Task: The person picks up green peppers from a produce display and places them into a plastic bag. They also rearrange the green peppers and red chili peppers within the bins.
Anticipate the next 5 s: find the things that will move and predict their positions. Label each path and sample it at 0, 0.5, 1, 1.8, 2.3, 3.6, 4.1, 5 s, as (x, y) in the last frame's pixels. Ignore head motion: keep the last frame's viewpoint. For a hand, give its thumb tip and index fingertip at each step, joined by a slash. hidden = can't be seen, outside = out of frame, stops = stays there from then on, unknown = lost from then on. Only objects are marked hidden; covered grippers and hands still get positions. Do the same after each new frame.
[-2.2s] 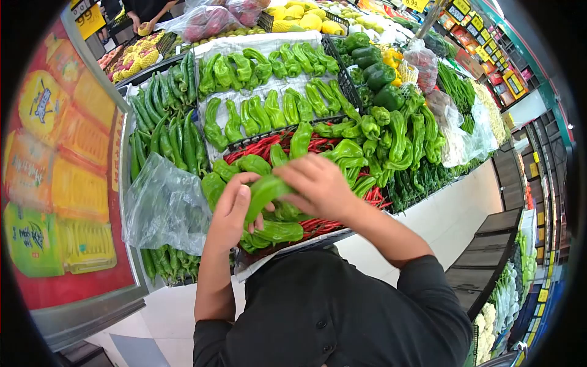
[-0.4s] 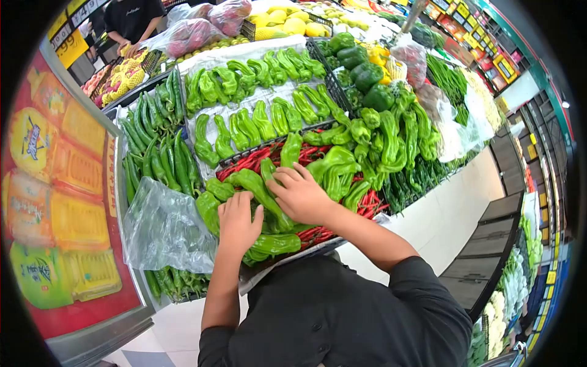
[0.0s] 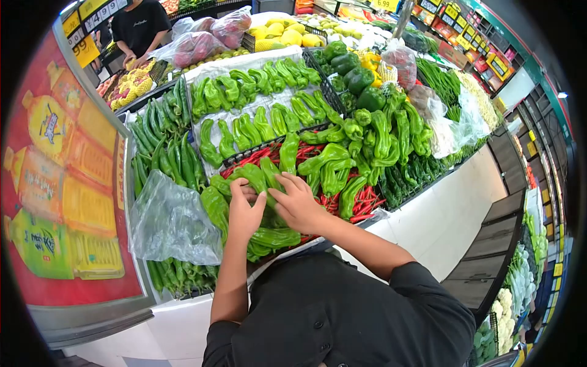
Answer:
long broad green pepper: (256, 182) (276, 175) (272, 199) (289, 59) (269, 69) (286, 73) stops
long bent green pepper with stem: (270, 171) (270, 171) (270, 171) (270, 171) (270, 171) (270, 171) (275, 184) (281, 187)
left hand: (263, 194)/(247, 182) (267, 200)/(252, 177) (277, 213)/(278, 189) (241, 200)/(250, 194) (242, 204)/(248, 193) (264, 213)/(266, 202) (281, 185)/(273, 167) (273, 184)/(252, 153)
right hand: (279, 210)/(273, 189) (281, 197)/(286, 177) (302, 202)/(288, 178) (285, 71)/(296, 72) (267, 76)/(281, 71) (287, 164)/(281, 144) (319, 202)/(314, 185) (326, 190)/(302, 182)

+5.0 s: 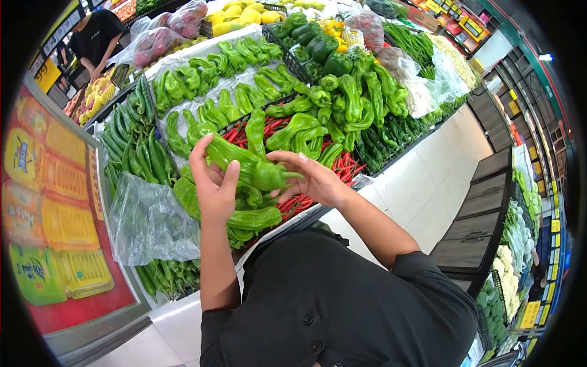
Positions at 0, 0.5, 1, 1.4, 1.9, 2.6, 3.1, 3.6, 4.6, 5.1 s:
long bent green pepper with stem: (244, 164) (271, 158) (284, 91) (261, 23) (237, 46) (244, 50) stops
crinkled green pepper: hidden hidden hidden hidden hidden (349, 89) (349, 89) (332, 72) (255, 49) (256, 47)
left hand: (236, 163)/(209, 135) (272, 166)/(240, 132) (268, 158)/(235, 126) (231, 193)/(217, 173) (221, 193)/(213, 179) (246, 187)/(244, 175) (285, 179)/(287, 166) (281, 189)/(282, 176) (234, 182)/(232, 173) (234, 181)/(232, 171)
right hand: (293, 160)/(268, 156) (295, 162)/(275, 156) (317, 102)/(295, 91) (268, 31)/(274, 25) (239, 56)/(246, 46) (303, 43)/(294, 37) (349, 87)/(341, 66) (336, 81)/(328, 62) (271, 53)/(255, 46) (270, 49)/(254, 42)

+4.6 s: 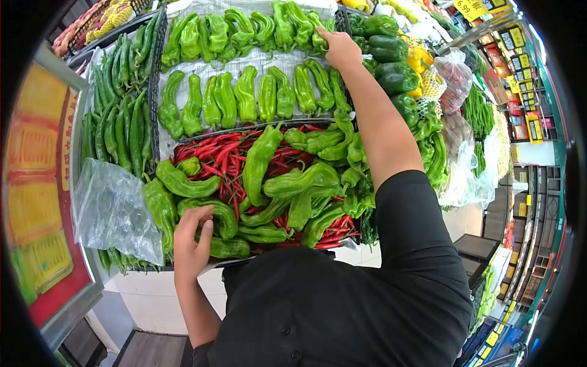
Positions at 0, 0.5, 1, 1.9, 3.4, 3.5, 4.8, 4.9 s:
long green pepper with hooked tip: (259, 163) (259, 163) (259, 163) (249, 147) (167, 94) (167, 95) (159, 113) (159, 113)
left hand: (209, 223)/(211, 210) (210, 220)/(212, 206) (223, 232)/(226, 217) (251, 165)/(236, 131) (98, 208)/(94, 190) (99, 207)/(96, 190) (127, 218)/(132, 210) (136, 221)/(140, 213)
right hand: (332, 48)/(318, 29) (335, 42)/(320, 23) (368, 70)/(364, 43) (388, 266)/(391, 252) (162, 118)/(179, 92) (164, 123)/(180, 99) (293, 209)/(295, 178) (289, 210)/(290, 181)

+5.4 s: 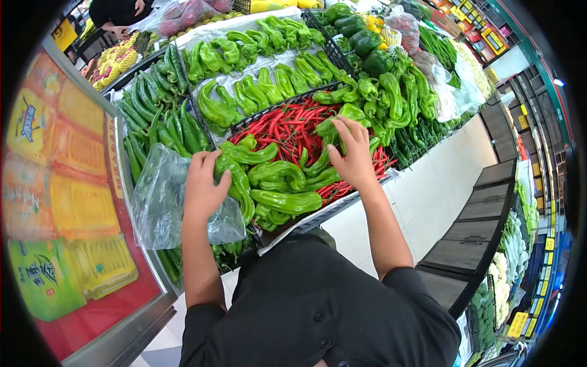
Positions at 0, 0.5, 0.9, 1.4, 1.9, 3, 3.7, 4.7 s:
large tapered green pepper: (237, 183) (238, 191) (234, 203) (233, 213) (226, 221) (230, 108) (216, 109) (222, 118)
left hand: (227, 173)/(218, 155) (231, 186)/(220, 161) (221, 206)/(214, 177) (217, 222)/(219, 194) (200, 221)/(213, 198) (239, 88)/(231, 82) (231, 86)/(217, 83) (237, 96)/(233, 88)
right hand: (332, 147)/(334, 121) (319, 179)/(317, 156) (275, 219)/(267, 192) (278, 217)/(268, 193) (281, 217)/(270, 194) unknown

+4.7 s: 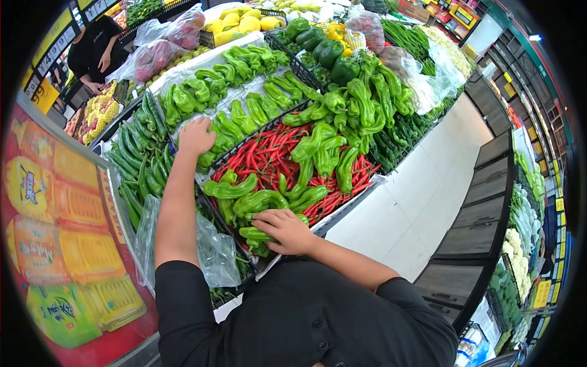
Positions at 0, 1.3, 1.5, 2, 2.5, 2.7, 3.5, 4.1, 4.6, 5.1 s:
large tapered green pepper: (204, 156) (187, 144) stops
twisted thick green pepper: (313, 142) (309, 141) (275, 118) (216, 128) (215, 125) (216, 123) (225, 127) stops
curved glossy green pepper: (230, 189) (230, 189) (230, 189) (230, 189) (230, 189) (230, 189) (230, 189) (241, 187) (223, 162) (252, 188)
left hand: (212, 134)/(207, 127) (212, 145)/(212, 134) (212, 145)/(212, 134) (211, 145)/(208, 136) (212, 147)/(210, 138) (211, 146)/(212, 136) (206, 145)/(206, 134) (230, 201)/(236, 184) (225, 181)/(222, 159) (252, 195)/(249, 177)

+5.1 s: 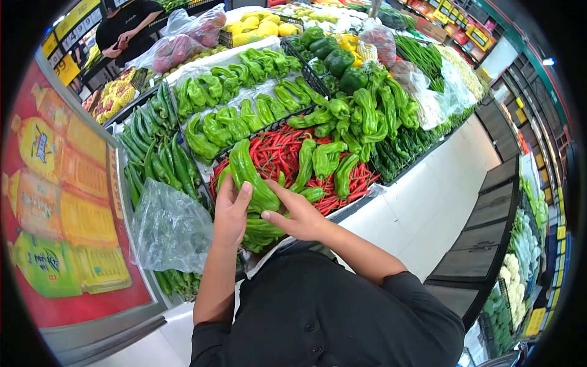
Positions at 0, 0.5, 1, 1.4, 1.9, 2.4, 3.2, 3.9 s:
curved glossy green pepper: (249, 177) (255, 92) (245, 114) stops
crooked light green pepper: (327, 158) (327, 158) (327, 158) (327, 158) (327, 158) (338, 153) (350, 145) (342, 146)
left hand: (247, 183)/(247, 167) (247, 191)/(238, 174) (231, 248)/(221, 239) (236, 228)/(228, 217) (288, 195)/(285, 182) (336, 175)/(327, 152) (348, 175)/(347, 165) (337, 173)/(323, 161)
right hand: (263, 216)/(265, 181) (261, 112)/(268, 98) (247, 125)/(255, 120) (255, 105)/(257, 95) (352, 128)/(356, 108) (355, 168)/(359, 145) (359, 164)/(344, 152) (345, 175)/(334, 159)

